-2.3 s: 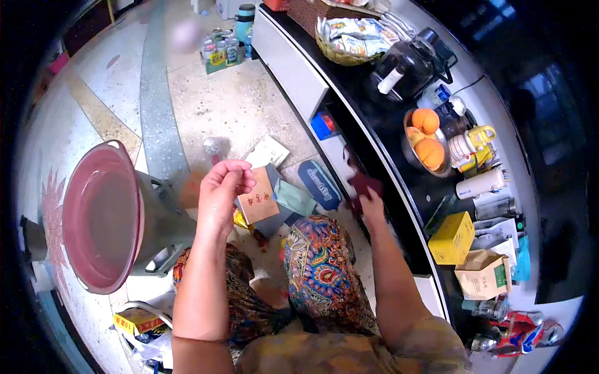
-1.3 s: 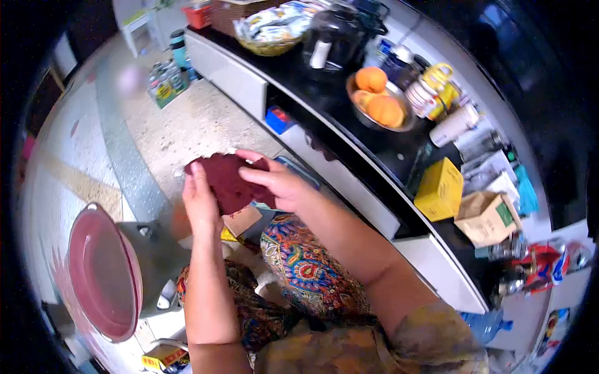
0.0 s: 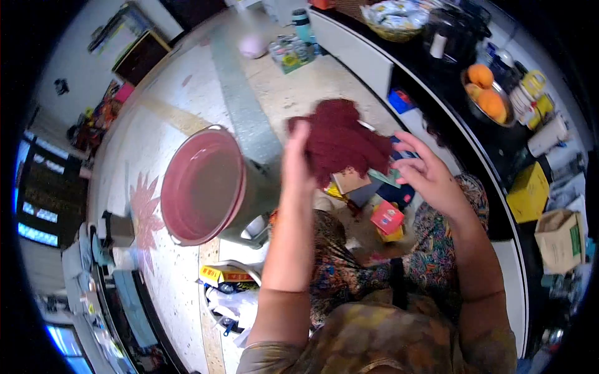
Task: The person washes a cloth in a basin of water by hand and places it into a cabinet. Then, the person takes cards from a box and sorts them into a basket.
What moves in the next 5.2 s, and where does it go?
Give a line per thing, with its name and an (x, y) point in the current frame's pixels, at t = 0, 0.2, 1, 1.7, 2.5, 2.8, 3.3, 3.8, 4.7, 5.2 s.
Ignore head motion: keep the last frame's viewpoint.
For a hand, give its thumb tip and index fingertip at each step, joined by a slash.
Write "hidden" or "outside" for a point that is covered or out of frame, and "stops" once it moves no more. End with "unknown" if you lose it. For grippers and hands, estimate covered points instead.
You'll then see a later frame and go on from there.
maroon cloth: (341, 142) (254, 130) (206, 154) (428, 170) (452, 138) (452, 135) (448, 133) (454, 127) (449, 129) (443, 127)
small red box: (387, 217) (387, 217) (387, 217) (387, 217) (394, 217) (395, 216) (392, 218) (393, 220) (364, 173) (367, 171)
left hand: (302, 123)/(316, 117) (215, 127)/(232, 112) (169, 150)/(177, 140) (394, 151)/(395, 149) (392, 234)/(388, 200) (392, 228)/(391, 197) (389, 228)/(386, 202) (391, 233)/(387, 206) (361, 183)/(356, 156) (368, 176)/(351, 152)
right hand: (403, 170)/(400, 137) (450, 163)/(447, 139) (405, 181)/(401, 170) (455, 150)/(429, 147) (471, 126)/(453, 120) (463, 132)/(453, 122) (482, 132)/(454, 120) (471, 127)/(465, 115) (444, 142)/(459, 117) (438, 147)/(443, 111)

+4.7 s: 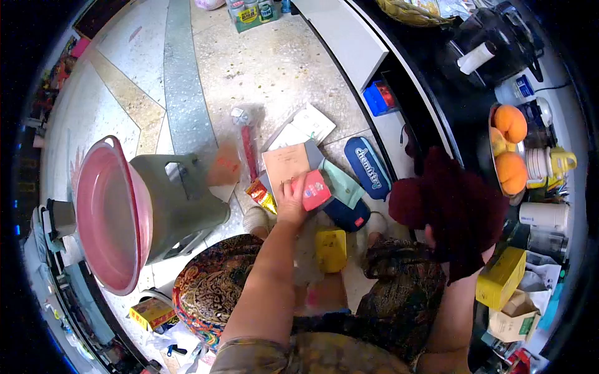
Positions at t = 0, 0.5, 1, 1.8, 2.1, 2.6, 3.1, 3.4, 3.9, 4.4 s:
maroon cloth: (451, 208) (443, 202) hidden hidden hidden (436, 194) (445, 227) (439, 234) (434, 251) (408, 276)
open cardboard box of cards: (304, 129) (304, 129) (304, 129) (298, 124) (289, 118) (262, 66) (284, 72) (321, 128) (384, 189) (386, 191)
left hand: (305, 206)/(302, 174) (314, 206)/(296, 173) (258, 151)/(256, 161) (263, 130)/(260, 135) (251, 121)/(248, 124) (231, 107)/(240, 114) (198, 145)/(221, 137) (198, 205)/(228, 187) (270, 248)/(281, 236) (291, 259)/(301, 230)
right hand: (437, 229)/(472, 192) (425, 223)/(456, 184) unknown

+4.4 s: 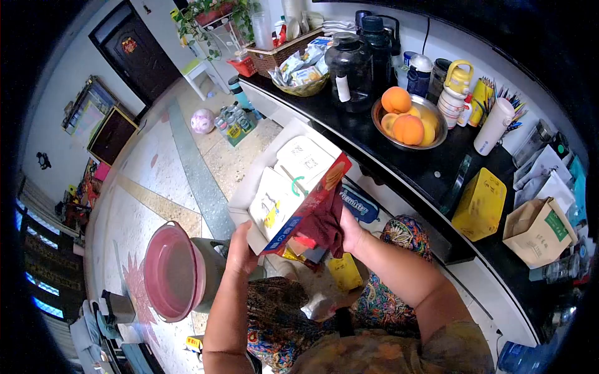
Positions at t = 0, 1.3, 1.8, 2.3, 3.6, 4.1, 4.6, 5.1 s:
maroon cloth: (325, 223) (333, 195) (326, 224) (303, 255) (345, 239) (321, 277) (315, 263) (315, 263)
open cardboard box of cards: (290, 187) (274, 211) (285, 199) (280, 201) (221, 197) (225, 195) (233, 199) (247, 192)
left hand: (252, 221)/(265, 221) (232, 246)/(247, 238) (251, 241)/(262, 231) (240, 236)/(250, 226) (200, 231)/(214, 218) (203, 229)/(216, 218) (213, 237)/(229, 232) (217, 222)/(231, 222)
right hand: (328, 194)/(305, 199) (345, 179)/(329, 178) (335, 194)/(314, 194) (306, 220)/(289, 230) (345, 224)/(347, 227) (324, 265)/(325, 258) (293, 227)/(292, 228) (302, 234)/(304, 232)

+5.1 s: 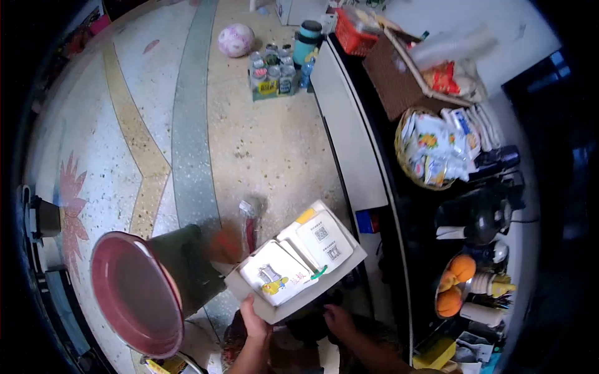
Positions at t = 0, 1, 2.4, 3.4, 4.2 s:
open cardboard box of cards: (296, 262) (129, 321) outside outside outside
left hand: (249, 298)/(258, 287) outside/(121, 360) outside outside outside
right hand: (326, 316)/(326, 310) (464, 310)/(461, 299) (441, 98)/(436, 95) outside outside

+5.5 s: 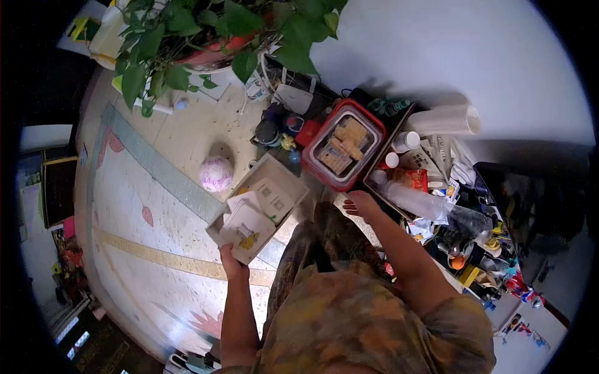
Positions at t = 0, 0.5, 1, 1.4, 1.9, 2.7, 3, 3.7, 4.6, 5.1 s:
clear plastic container of pastries: (344, 144) (345, 145) (342, 147) (345, 145) (340, 147) (377, 184) (395, 175) stops
stack of white picture cards: hidden hidden hidden hidden hidden (338, 159) (338, 159) (338, 159) (333, 155) (329, 151)
left hand: (231, 244)/(228, 231) (231, 245)/(231, 234) (230, 240)/(231, 230) (231, 235)/(231, 226) (231, 232)/(233, 222) (227, 230)/(230, 217) (228, 232)/(229, 218) (233, 231)/(235, 219) (229, 243)/(230, 233) (232, 238)/(233, 227)
right hand: (346, 193)/(346, 196) (345, 182)/(348, 185) (337, 184)/(343, 188) (344, 175)/(343, 181) (336, 181)/(335, 183) (368, 226)/(368, 221) (390, 213)/(387, 213) (364, 225)/(353, 226) (331, 158)/(345, 169) (329, 152)/(341, 155)

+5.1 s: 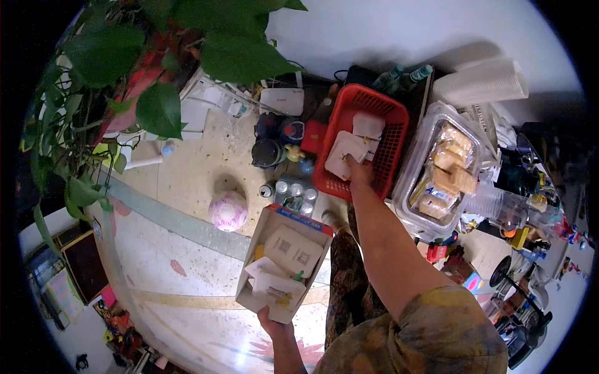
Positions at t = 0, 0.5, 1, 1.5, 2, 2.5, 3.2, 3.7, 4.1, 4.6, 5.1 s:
open cardboard box of cards: (285, 264) (278, 249) (260, 268) (276, 282) (283, 274) (280, 277) (272, 272) (267, 265) (260, 265) (277, 256) (278, 250)
stack of white picture cards: (346, 155) (349, 156) (299, 223) (293, 278) (302, 262) (310, 252) (257, 301) (276, 229) (261, 231) (278, 233) (284, 225)
left hand: (265, 308)/(262, 290) (260, 300)/(255, 283) (245, 313)/(230, 294) (258, 321)/(241, 298) (265, 321)/(251, 296) (262, 323)/(247, 295) (258, 323)/(247, 293) (255, 320)/(249, 295) (249, 320)/(244, 297) (252, 312)/(248, 288) (252, 310)/(247, 284)
right hand: (347, 158)/(362, 155) (349, 162)/(368, 158) (325, 217)/(329, 183) (307, 271)/(304, 239) (323, 245)/(323, 224) (350, 232)/(335, 203) (294, 307)/(258, 270) (285, 280)/(273, 238) (359, 156)/(361, 150) (367, 145)/(378, 144) (373, 131)/(372, 129)

